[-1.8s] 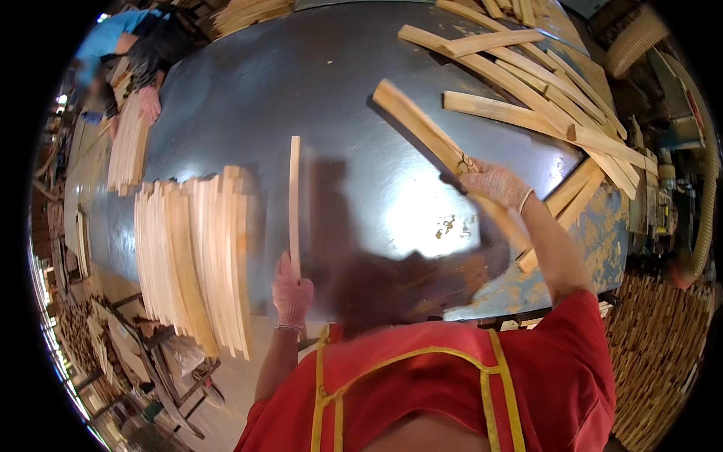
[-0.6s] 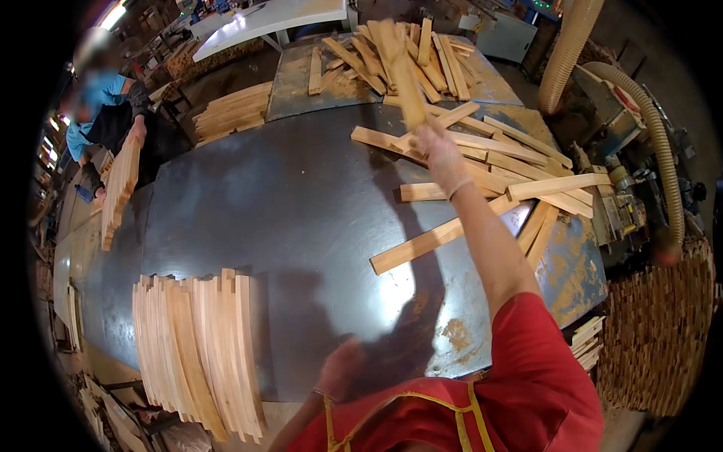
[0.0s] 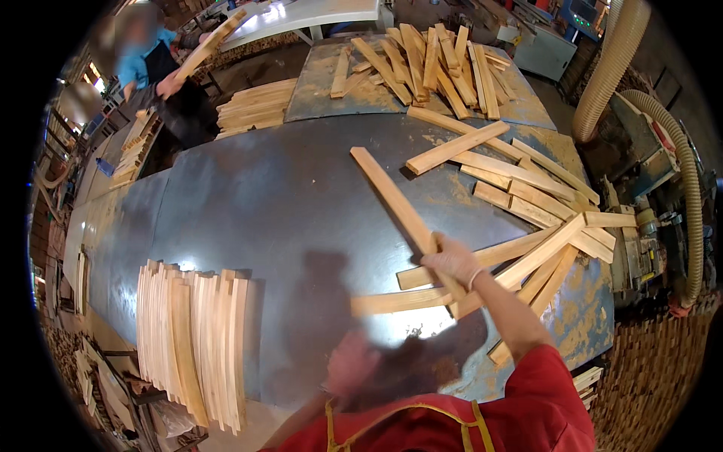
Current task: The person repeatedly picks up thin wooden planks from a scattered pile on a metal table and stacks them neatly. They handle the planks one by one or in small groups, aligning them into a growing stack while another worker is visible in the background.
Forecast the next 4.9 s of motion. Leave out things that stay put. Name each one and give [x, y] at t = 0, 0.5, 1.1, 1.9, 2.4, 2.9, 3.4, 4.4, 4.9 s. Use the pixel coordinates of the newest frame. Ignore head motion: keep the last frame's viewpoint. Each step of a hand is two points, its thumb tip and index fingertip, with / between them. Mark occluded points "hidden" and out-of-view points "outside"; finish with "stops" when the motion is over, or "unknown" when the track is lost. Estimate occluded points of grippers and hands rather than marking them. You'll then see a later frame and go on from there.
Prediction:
thin wooden plank: [409, 220] [270, 339] [240, 360] hidden hidden hidden hidden hidden hidden
thin wooden plank: [525, 263] [501, 296] [363, 309] [262, 333] [254, 361] hidden hidden hidden hidden
thin wooden plank: [418, 298] [418, 298] [430, 318] [391, 311] [285, 340] [256, 365] hidden hidden hidden
thin wooden plank: [480, 259] [480, 259] [480, 259] [480, 259] [480, 259] [435, 254] [361, 281] [260, 354] hidden
thin wooden plank: hidden [491, 234] [491, 234] [491, 234] [491, 234] [491, 234] [491, 234] [381, 248] [316, 332]
left hand: [377, 356]/[368, 332] [272, 368]/[265, 351] [356, 354]/[329, 322] [272, 387]/[261, 373] [300, 370]/[291, 352] [310, 365]/[292, 342] [335, 383]/[317, 352] [268, 370]/[249, 349] [337, 368]/[311, 340]
right hand: [421, 262]/[431, 244] [416, 319]/[430, 305] [460, 290]/[470, 268] [410, 312]/[417, 287] [315, 341]/[316, 325] [448, 255]/[443, 231] [361, 298]/[358, 272] [408, 259]/[410, 227] [351, 323]/[354, 316]

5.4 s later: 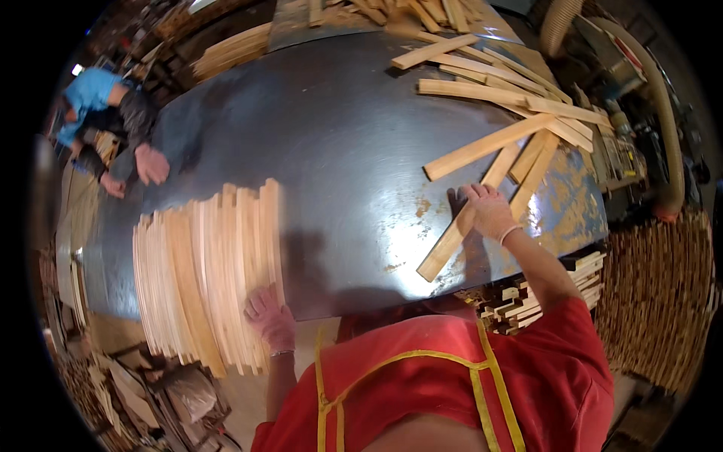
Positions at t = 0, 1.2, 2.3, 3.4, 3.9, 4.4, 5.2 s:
thin wooden plank: [470, 212] [360, 231] [299, 281] hidden hidden hidden hidden
thin wooden plank: [488, 146] [488, 146] [377, 175] [315, 283] hidden hidden hidden
thin wooden plank: hidden hidden hidden [422, 165] [381, 152] [320, 241] hidden
bundle of wooden planks: hidden [258, 291] [258, 291] [258, 291] [258, 291] [299, 287] [192, 209]
stack of wooden planks: [206, 280] [206, 280] [206, 280] [224, 267] [232, 274] [224, 275] [224, 275]
left hand: [282, 300]/[261, 281] [306, 298]/[292, 282] [253, 327]/[237, 335] [220, 326]/[212, 318] [231, 350]/[223, 363] [295, 361]/[300, 363] [217, 221]/[177, 206]
right hand: [469, 212]/[462, 191] [360, 203]/[364, 218] [383, 167]/[380, 165] [351, 219]/[345, 206] [383, 150]/[380, 132] [326, 254]/[336, 228] [273, 177]/[284, 123]

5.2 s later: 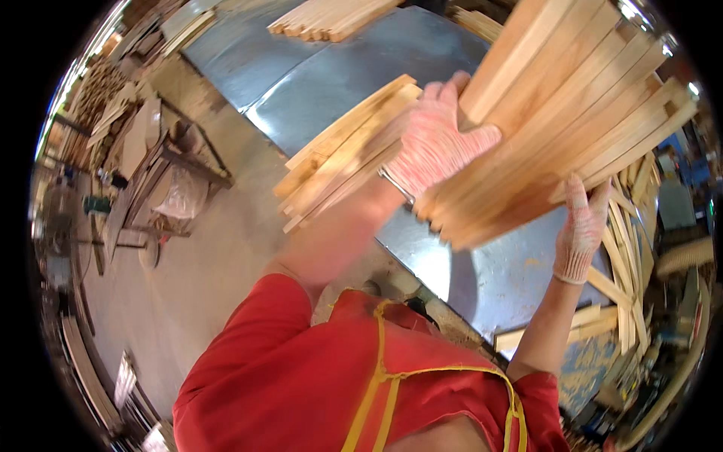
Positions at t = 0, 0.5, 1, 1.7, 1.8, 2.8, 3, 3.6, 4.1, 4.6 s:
bundle of wooden planks: [554, 130] [426, 217] [431, 208] [435, 186] [435, 186] [435, 186] [435, 186] [408, 172] [350, 131] [320, 113]
stack of wooden planks: [345, 147] [345, 147] [345, 147] [345, 147] [345, 147] [345, 147] [345, 147] [344, 146] [305, 124] [287, 95]
thin wooden plank: hidden hidden [447, 229] [515, 177] [576, 184] hidden hidden hidden hidden hidden
thin wooden plank: hidden hidden hidden hidden hidden [419, 175] [442, 146] hidden hidden hidden
left hand: [493, 135]/[458, 78] [382, 196]/[392, 182] [415, 254]/[417, 233] [494, 216]/[494, 184] [543, 194]/[562, 165] [416, 194]/[407, 175] [435, 160]/[425, 146] [367, 157]/[364, 137] [322, 119]/[320, 98] [287, 114]/[288, 91]
right hand: [569, 174]/[585, 151] [451, 248]/[469, 230] [488, 187]/[500, 169] [548, 174]/[545, 161] [523, 206]/[516, 203] [448, 114]/[468, 100] [497, 176]/[523, 168] [406, 212]/[418, 215] [364, 157]/[366, 157] [402, 147]/[412, 148]

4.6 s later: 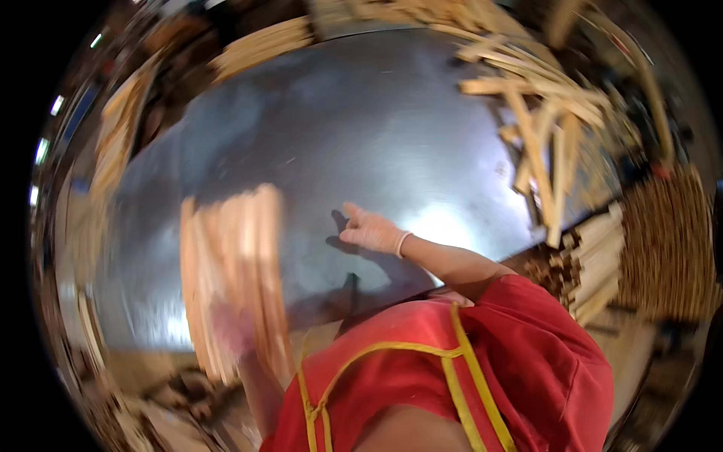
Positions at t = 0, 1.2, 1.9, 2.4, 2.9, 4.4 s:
bundle of wooden planks: [255, 277] [255, 277] [270, 275] [275, 269] stops
stack of wooden planks: [209, 282] [209, 282] [217, 297] [229, 288] [243, 276] [243, 276]
thin wooden plank: hidden [360, 233] [243, 303] hidden hidden hidden
thin wooden plank: hidden [372, 229] [289, 281] [296, 265] [296, 265] hidden
thin wooden plank: hidden [423, 163] [423, 163] [400, 186] [396, 219] [294, 271]
thin wooden plank: hidden hidden [498, 108] [498, 108] [471, 113] [309, 267]
thin wooden plank: hidden hidden hidden hidden [509, 107] [470, 124]
left hand: [243, 310]/[219, 296] [377, 295]/[372, 285] [204, 318]/[204, 321] [228, 304]/[211, 301] [402, 271]/[378, 243] [375, 273]/[349, 252]
right hand: [347, 229]/[347, 216] [364, 236]/[360, 229] [284, 295]/[297, 267] [385, 209]/[363, 187] [468, 115]/[473, 119] [465, 127]/[457, 118]

